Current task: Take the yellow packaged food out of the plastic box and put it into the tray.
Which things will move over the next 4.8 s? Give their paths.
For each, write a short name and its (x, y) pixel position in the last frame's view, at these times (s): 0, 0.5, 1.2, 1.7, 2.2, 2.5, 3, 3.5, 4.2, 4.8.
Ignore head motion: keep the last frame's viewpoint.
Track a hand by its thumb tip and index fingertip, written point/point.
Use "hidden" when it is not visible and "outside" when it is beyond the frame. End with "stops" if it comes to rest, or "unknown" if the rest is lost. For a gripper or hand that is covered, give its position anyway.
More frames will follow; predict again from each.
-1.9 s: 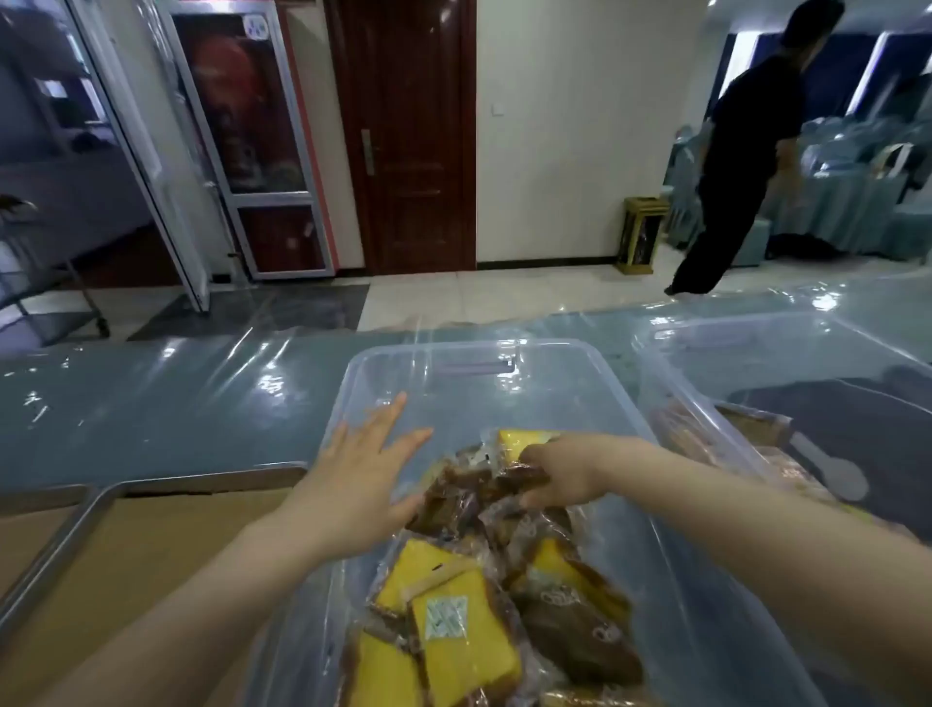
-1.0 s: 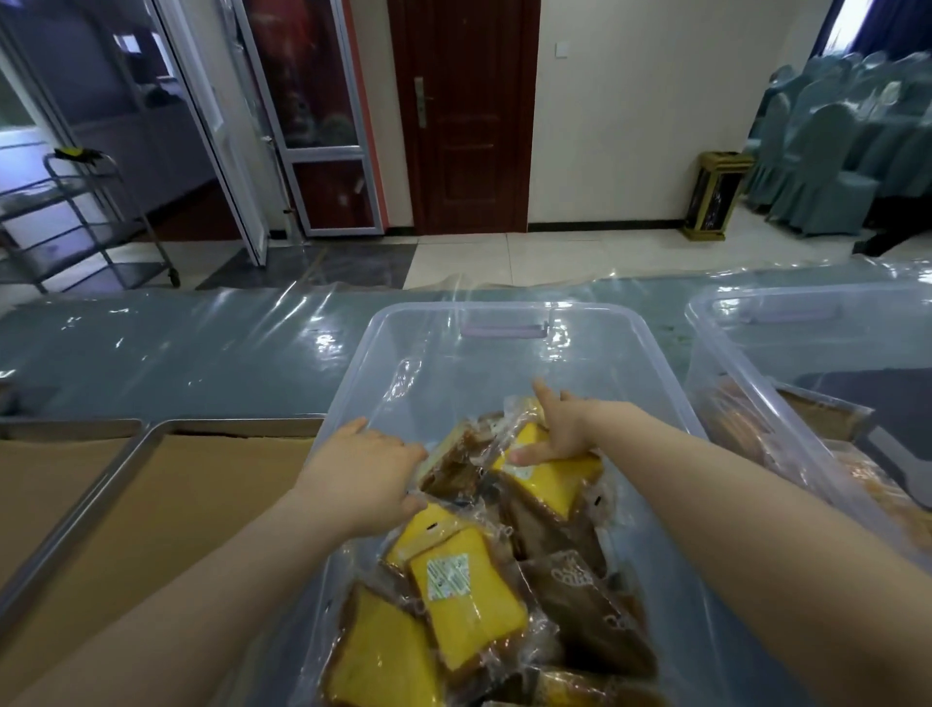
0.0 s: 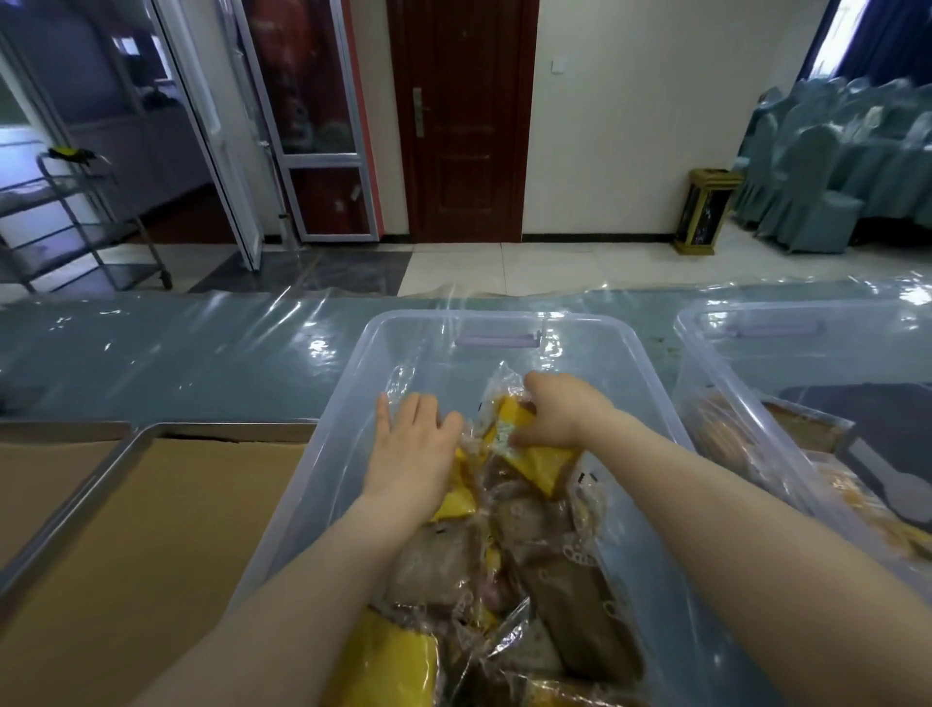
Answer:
bunch of yellow bread packets: (451, 488) (339, 373) (49, 589) (80, 638) (59, 639) (29, 630) stops
bunch of yellow bread packets: (527, 445) (456, 351) (108, 575) (138, 611) (100, 665) (125, 689) stops
yellow bread packet: (386, 663) (386, 663) (386, 663) (386, 663) (386, 663) (386, 663) (386, 663) (386, 663) (395, 696) (416, 476)
bunch of yellow bread packets: (575, 694) (575, 694) (575, 694) (575, 694) (575, 694) (575, 694) (575, 694) (575, 694) (558, 703) (474, 513)
left hand: (435, 465)/(450, 429) (317, 379)/(305, 343) outside (10, 644)/outside (9, 643)/(5, 568) (12, 626)/(18, 541) (142, 554)/(140, 459) (356, 594)/(354, 485) (397, 685)/(409, 593) (394, 482)/(385, 441)
right hand: (510, 435)/(534, 409) (440, 335)/(470, 316) (86, 575)/(90, 550) (138, 630)/(133, 585) outside/(98, 634) (38, 666)/(112, 567) (236, 562)/(263, 463) (462, 646)/(466, 567) (540, 682)/(507, 637) (511, 527)/(442, 467)

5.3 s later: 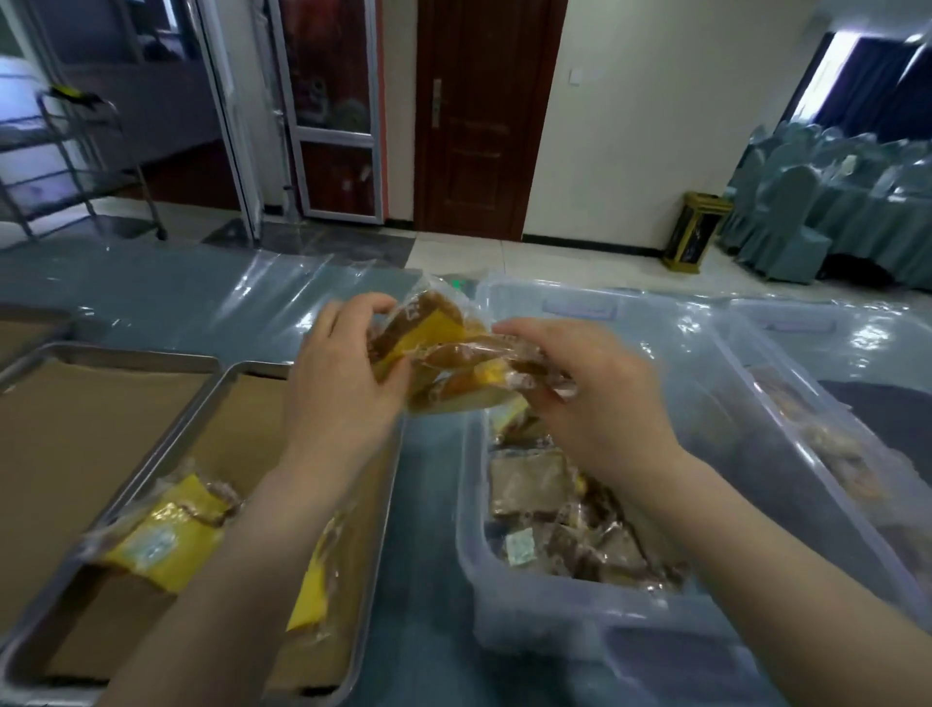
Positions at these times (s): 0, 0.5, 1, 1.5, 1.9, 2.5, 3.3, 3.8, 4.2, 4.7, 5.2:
yellow bread packet: (422, 332) (156, 518) (162, 576) (181, 580) stops
bunch of yellow bread packets: (481, 375) (282, 533) (285, 551) (295, 543) stops
yellow bread packet: (523, 412) (523, 412) (523, 412) (523, 412) (523, 412) (523, 412) (536, 400) (563, 330) (547, 268) (304, 411) (304, 474)
left hand: (413, 355)/(401, 306) (143, 513)/(125, 473) (139, 575)/(135, 518) (304, 396)/(303, 322) (510, 395)/(508, 337) (537, 411)/(520, 343) (553, 437)/(544, 411) (538, 366)/(583, 316) (497, 334)/(573, 267) (248, 474)/(306, 420) (284, 473)/(304, 416)
right hand: (517, 378)/(498, 319) (310, 518)/(266, 480) (219, 625)/(247, 539) (377, 393)/(380, 339) (581, 416)/(568, 392) (631, 411)/(618, 404) (636, 420)/(653, 415) (622, 375)/(611, 350) (565, 338)/(567, 291) (376, 331)/(370, 303) (383, 388)/(387, 356)

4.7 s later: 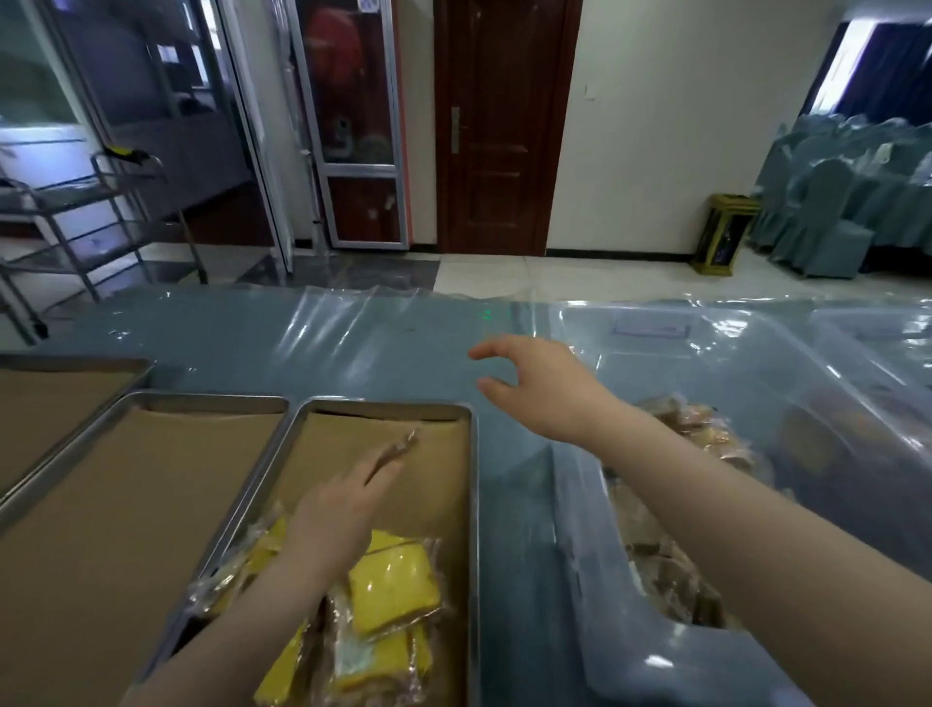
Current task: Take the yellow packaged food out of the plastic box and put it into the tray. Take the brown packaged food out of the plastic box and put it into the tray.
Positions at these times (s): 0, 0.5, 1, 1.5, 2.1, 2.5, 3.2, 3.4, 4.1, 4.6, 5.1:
yellow bread packet: (392, 453) (379, 516) stops
bunch of brown bread packets: (642, 542) (642, 542) (642, 542) (642, 542) (642, 542) (647, 560) (624, 508) (601, 517) (612, 507) (642, 419) (642, 432)
bunch of brown bread packets: (780, 550) (780, 550) (780, 550) (780, 550) (766, 532) (751, 469) (754, 475) (753, 472) (761, 462) (762, 534) (726, 548)
left hand: (347, 522)/(399, 464) (381, 519)/(396, 460) (503, 447)/(503, 377) (659, 442)/(640, 386) (624, 444)/(604, 417) (665, 568)/(716, 545) (638, 449)/(651, 439) (630, 511)/(604, 465) (616, 475)/(610, 454) (639, 412)/(645, 380) (630, 405)/(638, 388)
right hand: (480, 374)/(468, 345) (483, 429)/(480, 395) (675, 426)/(658, 390) (746, 444)/(732, 415) (757, 511)/(746, 476) (756, 444)/(763, 427) (757, 449)/(748, 419) (753, 452)/(743, 417) (768, 460)/(750, 424) (758, 513)/(714, 470) (752, 601)/(665, 528)

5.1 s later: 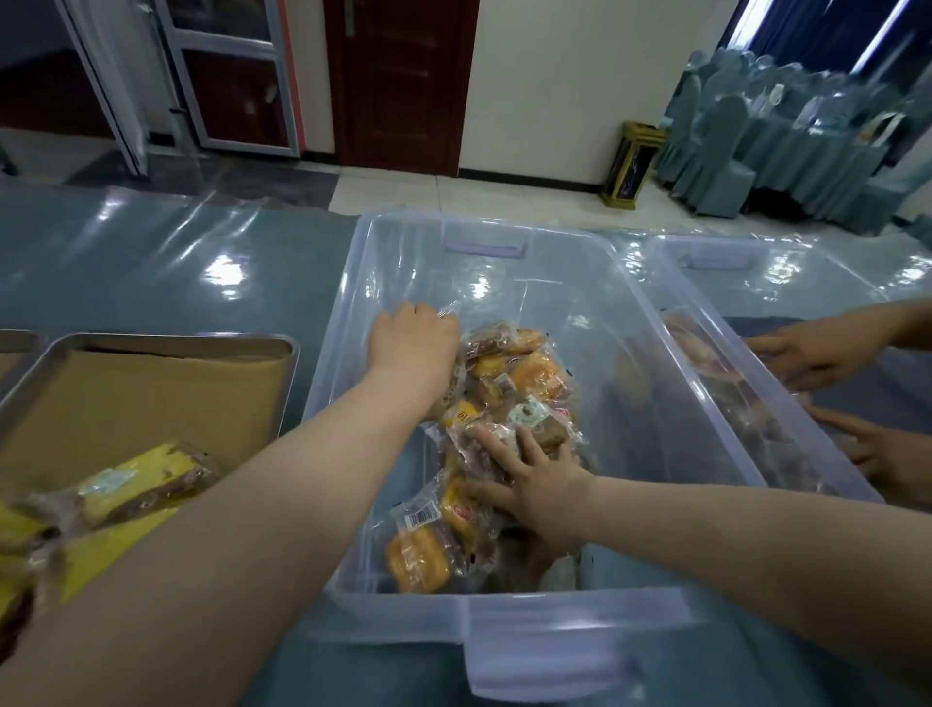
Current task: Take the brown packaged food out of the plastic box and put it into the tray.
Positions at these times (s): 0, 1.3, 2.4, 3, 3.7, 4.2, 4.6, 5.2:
bunch of brown bread packets: (444, 372) (433, 358) (67, 247) outside outside outside stops
bunch of brown bread packets: (521, 488) (538, 473) outside outside outside outside stops
left hand: (422, 342)/(439, 321) (426, 345)/(446, 313) outside outside outside outside (56, 364)/(122, 316) (452, 287)/(465, 234)
right hand: (535, 539)/(461, 473) (531, 443)/(516, 432) outside outside outside outside (229, 314)/(226, 296) (504, 328)/(492, 293)

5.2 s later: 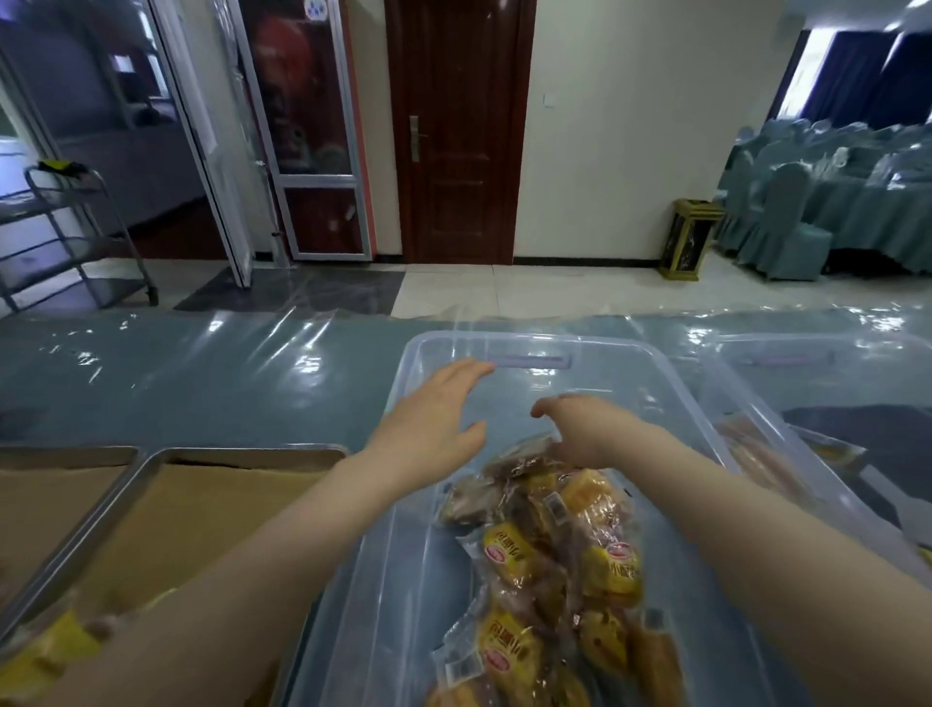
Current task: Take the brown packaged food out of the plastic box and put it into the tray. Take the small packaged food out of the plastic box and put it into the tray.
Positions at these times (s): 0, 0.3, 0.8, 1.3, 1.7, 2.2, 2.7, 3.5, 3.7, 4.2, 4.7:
brown bread packet: (470, 500) (484, 503) (462, 488) (497, 341) (123, 362) outside outside hidden hidden hidden hidden
brown bread packet: (520, 458) (518, 465) (523, 449) (555, 356) (290, 321) outside outside hidden hidden hidden hidden
left hand: (482, 416)/(494, 362) (521, 482)/(480, 410) (489, 483)/(476, 426) (454, 358)/(485, 320) (96, 368)/(112, 319) outside outside outside outside (192, 550)/(223, 490) (439, 506)/(461, 450)
right hand: (544, 446)/(531, 406) (528, 483)/(511, 434) (548, 443)/(529, 420) (570, 353)/(561, 339) (320, 339)/(310, 332) outside outside outside outside (429, 546)/(412, 514) (583, 526)/(577, 478)

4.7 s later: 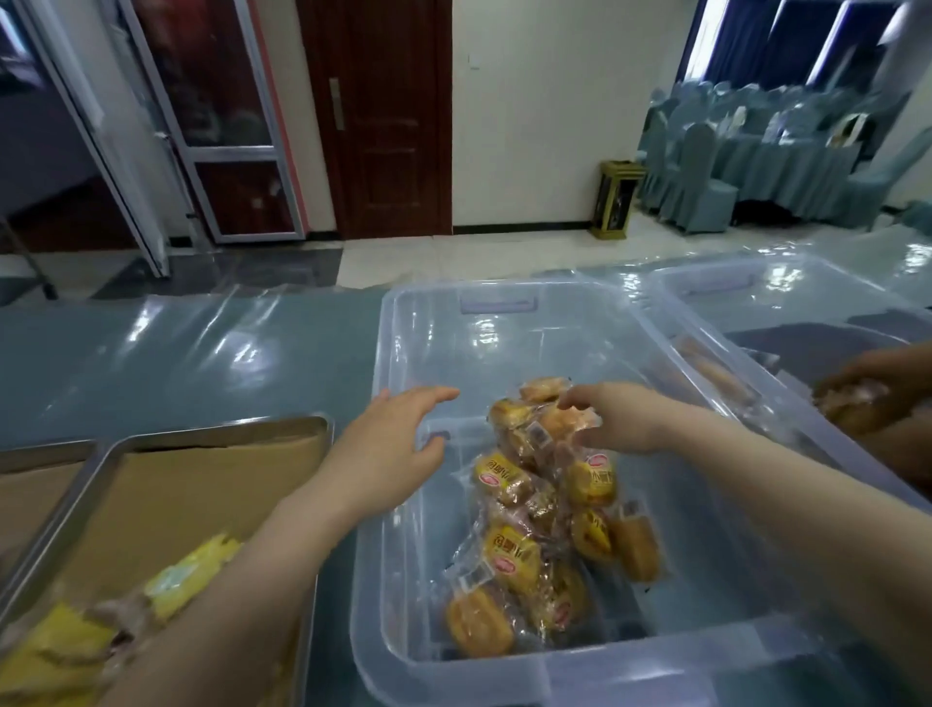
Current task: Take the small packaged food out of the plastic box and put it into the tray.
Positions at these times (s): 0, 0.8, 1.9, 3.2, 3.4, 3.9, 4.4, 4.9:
small wrapped bun: (513, 420) (513, 420) (535, 425) (522, 385) (464, 341) outside hidden outside
bunch of small wrapped buns: (568, 430) (550, 430) (576, 446) (566, 399) (545, 357) (335, 350) outside outside
left hand: (449, 426)/(462, 376) (451, 445)/(464, 401) (539, 437)/(516, 415) (489, 391)/(495, 372) (445, 358)/(448, 334) (29, 435)/(2, 374) outside outside
right hand: (569, 436)/(557, 400) (567, 493)/(512, 441) (569, 412)/(554, 395) (567, 371)/(547, 343) (541, 350)/(522, 308) (238, 393)/(215, 347) outside outside

